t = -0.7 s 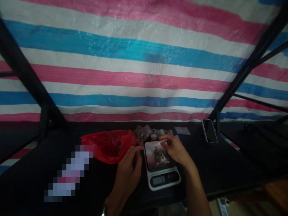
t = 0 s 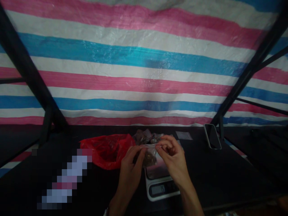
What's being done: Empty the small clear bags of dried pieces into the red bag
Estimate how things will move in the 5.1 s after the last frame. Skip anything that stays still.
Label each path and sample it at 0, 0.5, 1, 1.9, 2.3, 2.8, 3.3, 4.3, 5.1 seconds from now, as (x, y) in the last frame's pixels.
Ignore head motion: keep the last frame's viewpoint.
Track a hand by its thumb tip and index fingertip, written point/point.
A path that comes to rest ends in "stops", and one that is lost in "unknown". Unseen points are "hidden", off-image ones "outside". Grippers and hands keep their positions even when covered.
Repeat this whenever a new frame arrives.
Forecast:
red plastic bag: (107, 151) (107, 151) (107, 151) (107, 151) (107, 151) (110, 152) (118, 157) (125, 156) (120, 157)
small clear bag of dried pieces: (149, 155) (149, 155) (148, 157) (149, 158) (150, 159) (169, 141) stops
small clear plastic cup: hidden hidden hidden hidden hidden hidden hidden (164, 141) (181, 164)
left hand: (144, 149)/(147, 150) (146, 150)/(149, 150) (144, 154)/(146, 154) (147, 154)/(148, 156) (148, 157)/(150, 159) (92, 147)/(84, 141) (97, 165)/(111, 149) (110, 168)/(114, 142) (109, 160)/(112, 142)
right hand: (156, 145)/(160, 138) (153, 147)/(155, 141) (147, 152)/(150, 144) (152, 151)/(154, 143) (151, 153)/(150, 146) (171, 129)/(173, 128) (127, 157)/(121, 154) (161, 144)/(160, 137) (123, 155)/(130, 136)

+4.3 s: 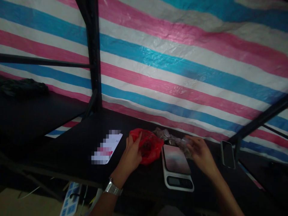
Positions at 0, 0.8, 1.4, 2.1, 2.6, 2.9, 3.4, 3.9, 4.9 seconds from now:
red plastic bag: (146, 146) (143, 145) (145, 144) (145, 147) (140, 152) (143, 148) (140, 147) (146, 154) (152, 153)
small clear plastic cup: (187, 143) (195, 168) stops
left hand: (136, 151)/(142, 132) (138, 144)/(142, 130) (135, 144)/(135, 130) (134, 149)/(136, 134) (136, 160)/(137, 131) (135, 159)/(136, 133) (134, 153)/(139, 137) (135, 164)/(142, 148) (149, 144)/(155, 142)
right hand: (184, 144)/(183, 139) (151, 144)/(156, 130) (166, 144)/(158, 132) (162, 148)/(152, 132) (163, 158)/(143, 134) (163, 153)/(148, 131) (159, 156)/(147, 137) (163, 155)/(152, 148) (184, 136)/(181, 137)

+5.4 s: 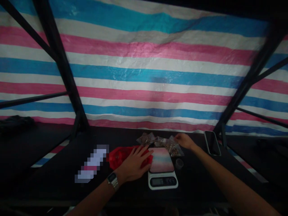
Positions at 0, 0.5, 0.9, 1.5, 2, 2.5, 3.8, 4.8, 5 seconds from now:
red plastic bag: (126, 158) (120, 155) stops
small clear bag of dried pieces: (171, 144) (172, 140) (145, 143) (132, 146) (130, 142) (134, 145) (128, 141) (118, 149) (120, 147)
left hand: (150, 164)/(154, 151) (150, 148)/(152, 137) (150, 137)/(151, 144) (132, 140)/(134, 144) (130, 137)/(130, 143) (137, 143)/(138, 147) (131, 145)/(133, 149) (124, 153)/(128, 145) (123, 148)/(127, 144)
right hand: (172, 139)/(173, 137) (173, 135)/(175, 137) (146, 139)/(147, 139) (170, 175)/(167, 180) (171, 180)/(167, 184) (136, 144)/(135, 148) (137, 135)/(136, 138) (126, 154)/(124, 138) (135, 153)/(130, 142)

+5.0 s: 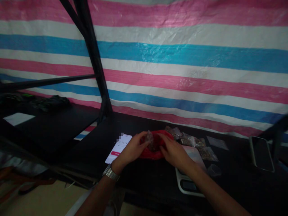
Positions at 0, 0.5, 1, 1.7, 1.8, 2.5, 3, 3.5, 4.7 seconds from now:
red plastic bag: (154, 145) (154, 145) (154, 145) (154, 145) (154, 145) (154, 145) (154, 145) (154, 145) (153, 151)
small clear bag of dried pieces: (150, 140) (159, 142) (162, 145) (160, 140) (161, 138) (219, 154) (230, 163) stops
small clear bag of dried pieces: (207, 154) (207, 154) (207, 154) (207, 154) (207, 154) (207, 154) (207, 152) (188, 130) (146, 142)
left hand: (150, 140)/(153, 136) (156, 143)/(162, 135) (154, 143)/(161, 132) (156, 142)/(159, 135) (156, 141)/(158, 139) (141, 143)/(144, 134) (139, 137)/(136, 125) (161, 139)/(160, 130) (144, 139)/(145, 134)
right hand: (161, 147)/(155, 134) (163, 145)/(158, 135) (161, 144)/(156, 143) (160, 134)/(159, 138) (161, 133)/(162, 139) (221, 142)/(221, 146) (211, 147)/(215, 151) (194, 126)/(191, 128) (159, 143)/(157, 146)

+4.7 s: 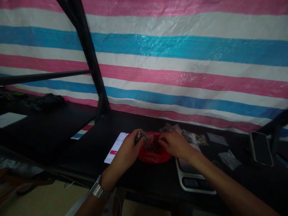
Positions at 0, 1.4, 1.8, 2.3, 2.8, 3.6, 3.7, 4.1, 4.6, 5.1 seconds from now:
small clear bag of dried pieces: (146, 140) (156, 138) (156, 135) (178, 123) (228, 153) hidden hidden hidden (229, 155) (229, 155)
small clear bag of dried pieces: (189, 137) (189, 137) (189, 137) (189, 137) (189, 137) (191, 137) (192, 137) (196, 130) (173, 141) (166, 144)
left hand: (144, 137)/(145, 132) (153, 133)/(157, 135) (152, 133)/(156, 135) (149, 128)/(151, 126) (148, 130)/(150, 131) (151, 131)/(153, 135) (150, 131)/(153, 135) (162, 137)/(166, 138) (169, 145)/(166, 141) (159, 141)/(155, 146)
right hand: (160, 140)/(158, 143) (161, 135)/(158, 139) (160, 135)/(157, 140) (183, 121)/(180, 126) (233, 155)/(233, 155) (191, 135)/(191, 135) (192, 134)/(193, 135) (188, 122)/(189, 116) (161, 140)/(169, 131) (158, 143)/(164, 135)

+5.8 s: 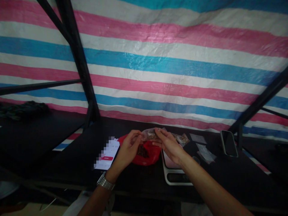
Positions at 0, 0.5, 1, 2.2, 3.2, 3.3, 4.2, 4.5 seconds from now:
small clear bag of dried pieces: (151, 135) (143, 137) (138, 142) (140, 142) (137, 143) (137, 143) (136, 140) (181, 121)
left hand: (142, 134)/(142, 135) (124, 133)/(126, 131) (128, 143)/(129, 133) (135, 141)/(139, 140) (135, 142)/(138, 142) (135, 141)/(137, 141) (133, 138)/(137, 139) (124, 133)/(128, 130)
right hand: (154, 128)/(153, 130) (145, 134)/(145, 133) (143, 139)/(141, 131) (147, 135)/(144, 130) (145, 135)/(142, 132) (145, 134)/(141, 131) (145, 134)/(143, 129) (188, 118)/(186, 115)

